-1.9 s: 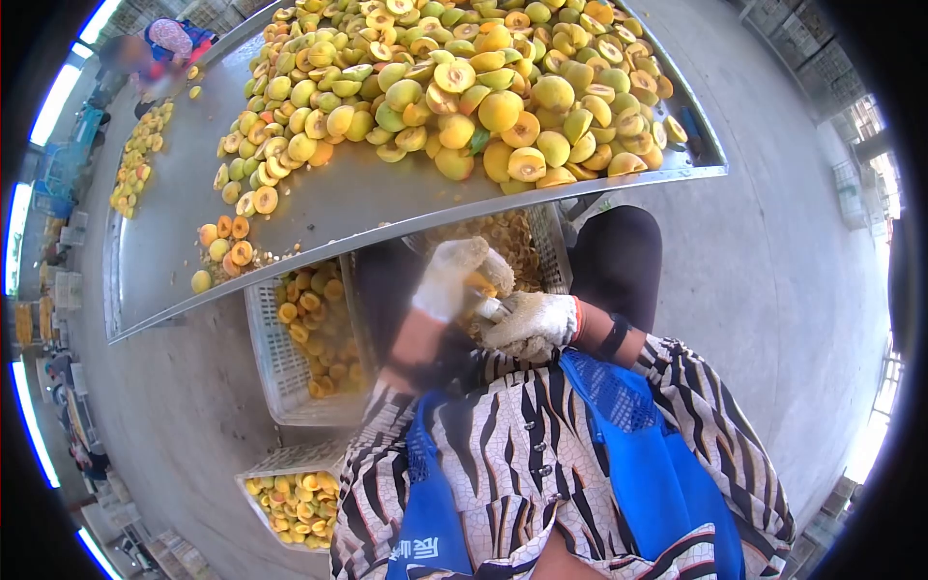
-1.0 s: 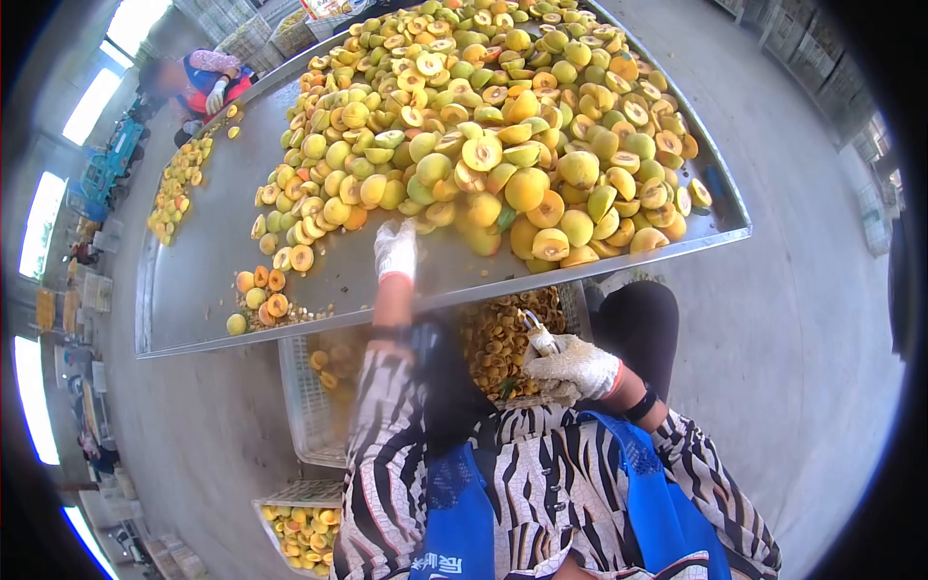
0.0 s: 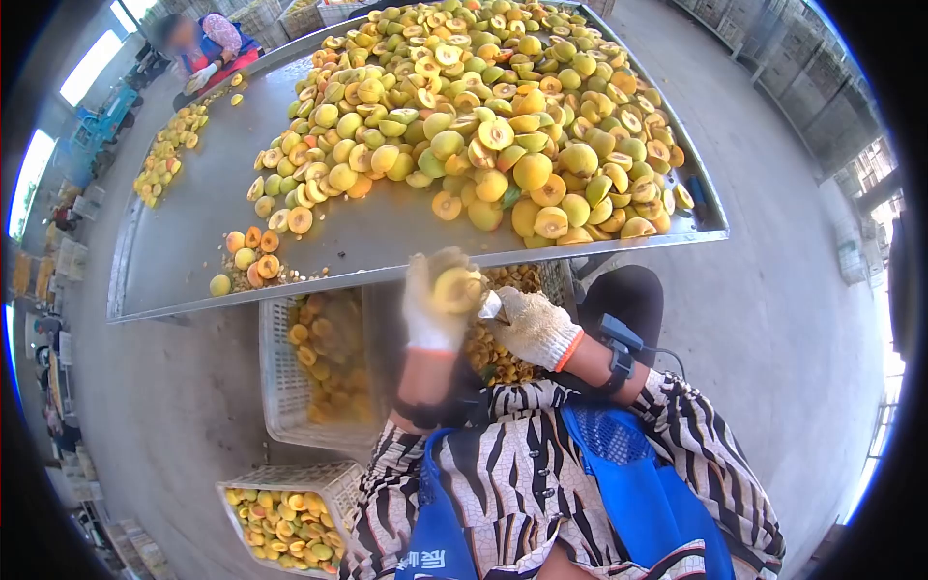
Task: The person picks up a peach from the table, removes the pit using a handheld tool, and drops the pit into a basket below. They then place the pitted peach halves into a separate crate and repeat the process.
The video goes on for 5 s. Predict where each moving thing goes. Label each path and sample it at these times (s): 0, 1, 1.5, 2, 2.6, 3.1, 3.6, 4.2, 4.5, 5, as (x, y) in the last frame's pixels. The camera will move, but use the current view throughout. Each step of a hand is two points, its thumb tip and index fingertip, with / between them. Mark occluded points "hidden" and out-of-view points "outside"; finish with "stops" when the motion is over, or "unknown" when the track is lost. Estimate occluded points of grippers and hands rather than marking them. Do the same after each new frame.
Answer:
metal pitting tool: (490, 304) (496, 311) (502, 319) (504, 327) (504, 328) (513, 327) (527, 306) (534, 307) (536, 290) (490, 291)
yellow-green peach half: (457, 290) (479, 292) (488, 297) (491, 309) (494, 303) (461, 290) hidden hidden hidden hidden
orange-yellow peach half: (447, 204) (447, 204) (447, 204) (447, 204) (447, 204) (447, 204) (447, 204) (447, 208) (453, 268) (459, 302)
left hand: (417, 259)/(452, 257) (433, 265)/(468, 263) (449, 265)/(484, 272) (462, 270)/(491, 280) (464, 264)/(487, 268) (428, 266)/(454, 269) (403, 202)/(375, 190) (467, 214)/(447, 203) (428, 235)/(450, 238) (448, 277)/(460, 260)
right hand: (488, 329)/(496, 307) (495, 328)/(490, 322) (498, 340)/(492, 334) (497, 351)/(493, 356) (497, 349)/(499, 344) (517, 345)/(517, 330) (516, 316)/(528, 307) (518, 318)/(521, 312) (517, 305)/(517, 304) (481, 302)/(487, 284)

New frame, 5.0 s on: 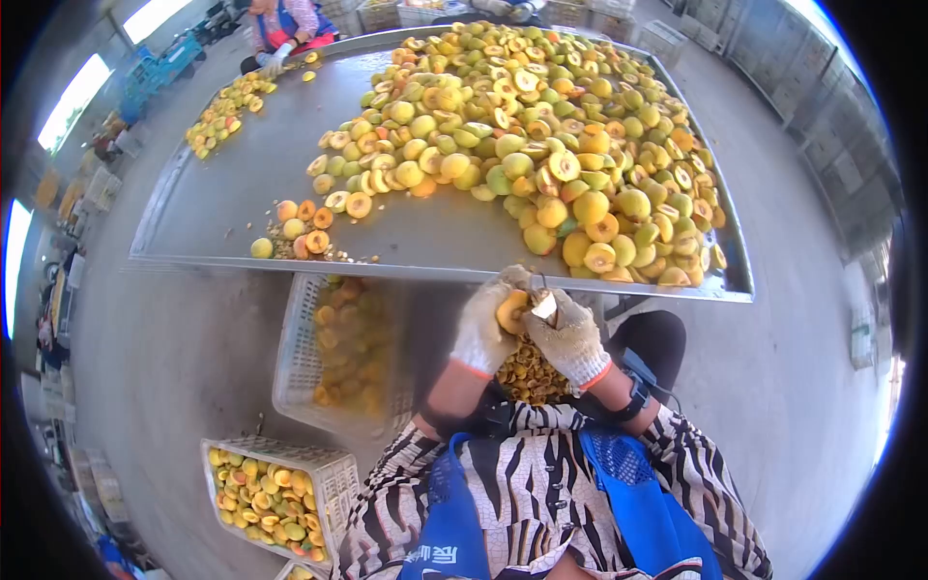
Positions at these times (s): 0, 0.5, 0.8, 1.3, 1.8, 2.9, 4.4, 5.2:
metal pitting tool: (544, 306) (554, 302) (560, 305) (527, 331) (528, 338) (541, 350) (553, 320) (535, 314)
orange-yellow peach half: (513, 310) (531, 299) (520, 303) (500, 309) (517, 316) (535, 327) hidden hidden
yellow peach half: hidden hidden hidden (486, 191) (486, 191) (486, 191) (468, 201) (519, 295)
left hand: (507, 286)/(521, 273) (523, 295)/(532, 285) (532, 301)/(535, 292) (485, 277)/(499, 273) (499, 281)/(519, 289) (524, 286)/(542, 313) (454, 185)/(466, 187) (499, 264)/(523, 267)
right hand: (534, 314)/(542, 300) (532, 316)/(531, 294) (539, 318)/(536, 301) (516, 349)/(526, 337) (520, 357)/(527, 341) (535, 374)/(533, 386) (547, 329)/(555, 323) (530, 338)/(534, 329)

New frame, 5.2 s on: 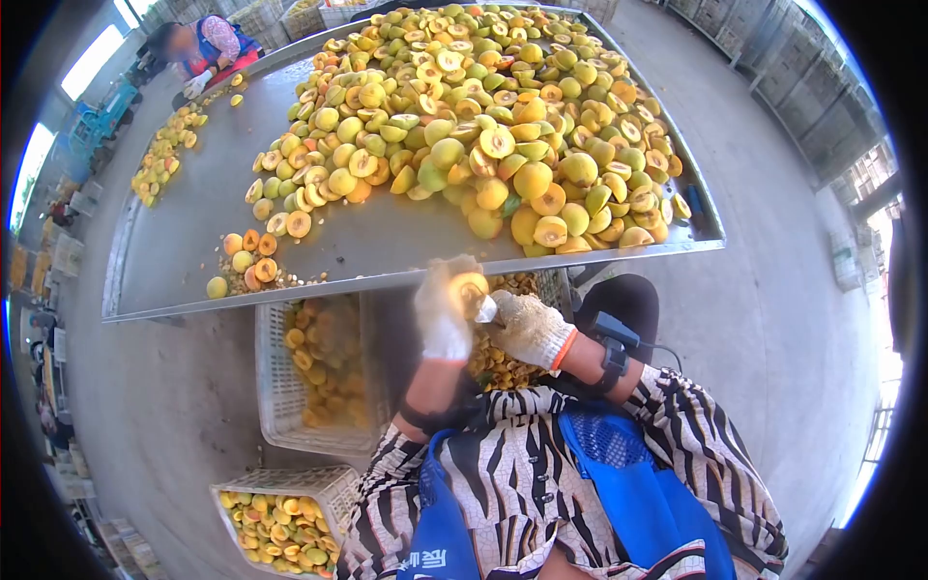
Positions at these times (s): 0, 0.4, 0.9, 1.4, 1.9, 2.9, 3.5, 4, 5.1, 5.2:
metal pitting tool: (486, 309) (496, 312) (490, 316) (488, 315) (497, 333) (516, 307) (527, 271) (502, 298) (497, 336) (498, 336)
yellow peach half: (467, 290) (475, 294) (482, 293) (482, 292) (489, 312) hidden hidden hidden hidden hidden
yellow peach half: (402, 180) (402, 180) (402, 180) (402, 180) (402, 180) (401, 180) (469, 275) (452, 304) (472, 313) (477, 311)
left hand: (437, 264)/(464, 261) (442, 264)/(477, 261) (466, 271)/(479, 269) (466, 268)/(481, 267) (489, 297)/(499, 305) (405, 183)/(383, 170) (461, 285)/(469, 257) (423, 281)/(448, 271) (466, 285)/(483, 279) (468, 289)/(484, 284)
right hand: (484, 335)/(487, 324) (485, 336)/(482, 322) (486, 334)/(488, 326) (475, 338)/(467, 334) (491, 362)/(501, 368) (507, 331)/(501, 330) (512, 286)/(506, 291) (485, 314)/(498, 300) (488, 353)/(485, 336) (491, 357)/(485, 350)

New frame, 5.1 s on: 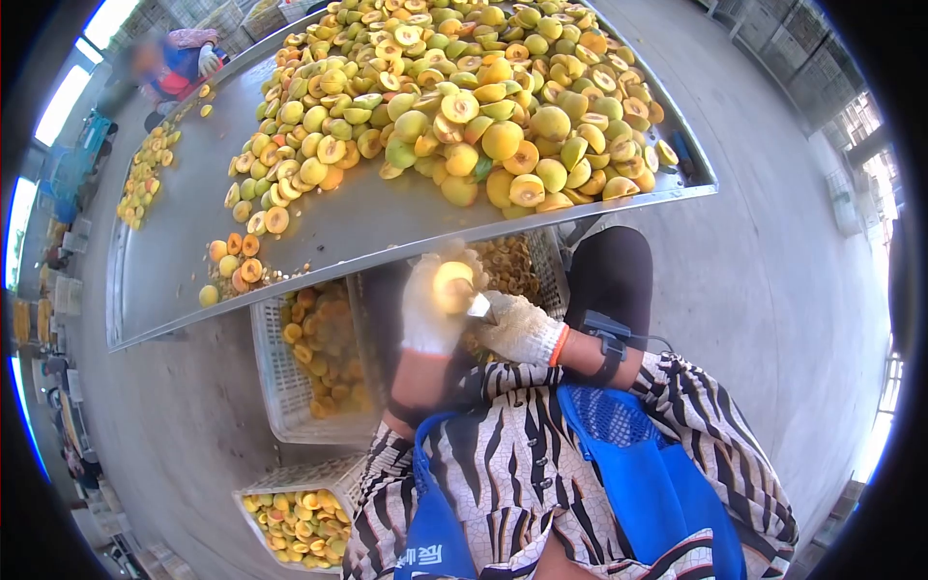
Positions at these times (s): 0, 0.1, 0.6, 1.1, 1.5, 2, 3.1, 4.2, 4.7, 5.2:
metal pitting tool: (478, 304) (478, 305) (482, 303) (482, 311) (477, 313) (477, 319) (492, 288) (458, 288) (482, 301) (483, 298)
yellow peach half: (452, 284) (458, 280) (468, 280) (475, 286) (474, 286) (459, 289) hidden hidden hidden hidden
yellow-green peach half: (392, 170) (392, 170) (392, 170) (392, 170) (392, 170) (392, 170) (388, 173) (440, 273) (467, 277) (476, 271)
left hand: (437, 256)/(455, 247) (438, 259)/(456, 252) (454, 261)/(471, 258) (450, 253)/(476, 267) (450, 256)/(475, 261) (421, 255)/(449, 268) (402, 182)/(388, 167) (416, 248)/(437, 246) (446, 256)/(463, 258) (457, 251)/(467, 249)
right hand: (471, 323)/(467, 307) (473, 328)/(468, 320) (476, 329)/(473, 330) (481, 334)/(477, 335) (475, 330)/(474, 333) (475, 346)/(481, 352) (481, 307)/(490, 306) (469, 303)/(474, 296) (489, 332)/(484, 309) (485, 313)/(483, 301)

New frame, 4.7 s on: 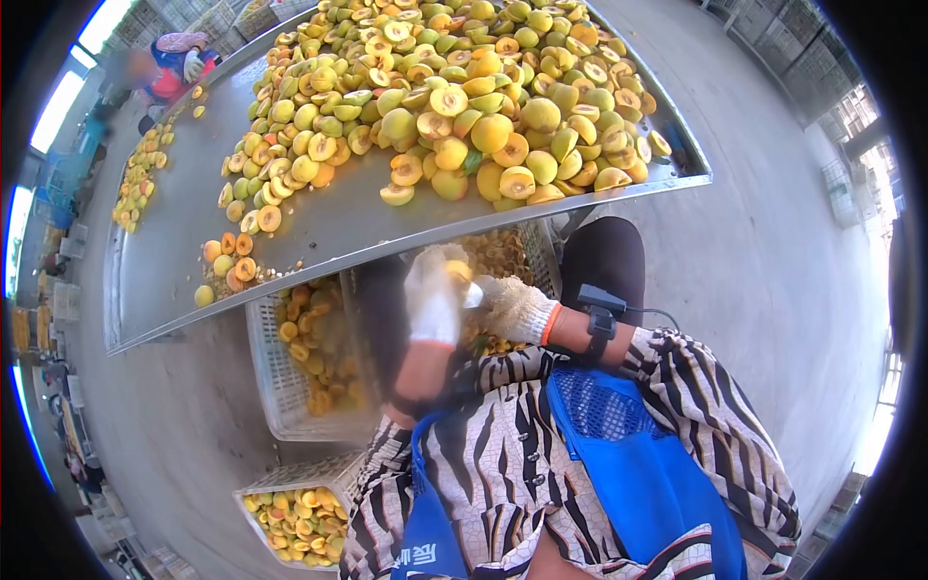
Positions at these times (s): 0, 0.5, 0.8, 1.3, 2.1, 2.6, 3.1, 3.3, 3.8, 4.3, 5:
metal pitting tool: (473, 294) (474, 292) (462, 286) (466, 285) (465, 290) (462, 285) (454, 306) (456, 303) (462, 301) (454, 293) (478, 272)
yellow-green peach half: (457, 271) (464, 265) (447, 266) (448, 267) (448, 271) (444, 272) (450, 279) (444, 276) (451, 274) (420, 272) hidden
left hand: (435, 250)/(452, 252) (446, 245)/(456, 243) (432, 243)/(444, 240) (436, 242)/(446, 235) (431, 249)/(442, 248) (435, 254)/(447, 250) (425, 246)/(445, 258) (413, 249)/(433, 259) (421, 241)/(446, 255) (369, 244)/(397, 257) (374, 186)/(355, 186)
right hand: (480, 326)/(475, 303) (477, 307)/(474, 295) (456, 305)/(451, 292) (462, 298)/(461, 290) (461, 315)/(453, 310) (458, 312)/(458, 309) (443, 335)/(448, 335) (460, 343)/(449, 333) (458, 335)/(455, 327) (453, 306)/(449, 292) (473, 285)/(482, 275)

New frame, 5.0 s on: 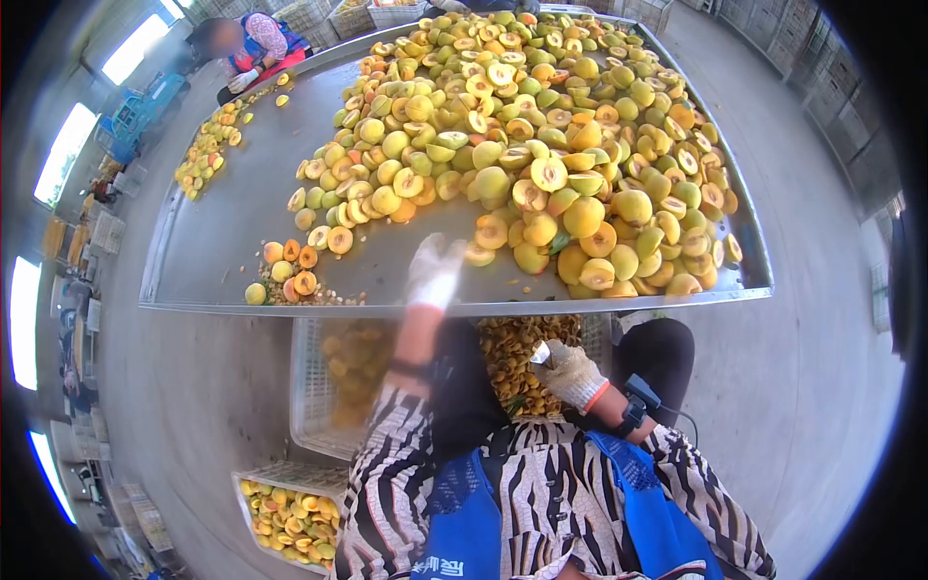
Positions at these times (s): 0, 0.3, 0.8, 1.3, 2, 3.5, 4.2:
metal pitting tool: (541, 354) (552, 351) (561, 340) (524, 382) (528, 385) (545, 371) (564, 348)
yellow-green peach half: (478, 255) (476, 266) (527, 347) (508, 364) (513, 369) (416, 338) hidden
yellow-green peach half: (448, 184) (448, 184) (448, 184) (448, 184) (448, 184) (448, 184) (462, 282)
left hand: (459, 245)/(437, 236) (484, 263)/(471, 249) (502, 325)/(523, 310) (473, 335)/(510, 340) (480, 336)/(519, 339) (394, 317)/(405, 310) (453, 270)/(469, 261)
right hand: (534, 366)/(544, 357) (545, 363)/(549, 354) (537, 361)/(532, 353) (520, 406)/(530, 385) (521, 407)/(518, 398) (535, 395)/(532, 408) (546, 374)/(549, 370)

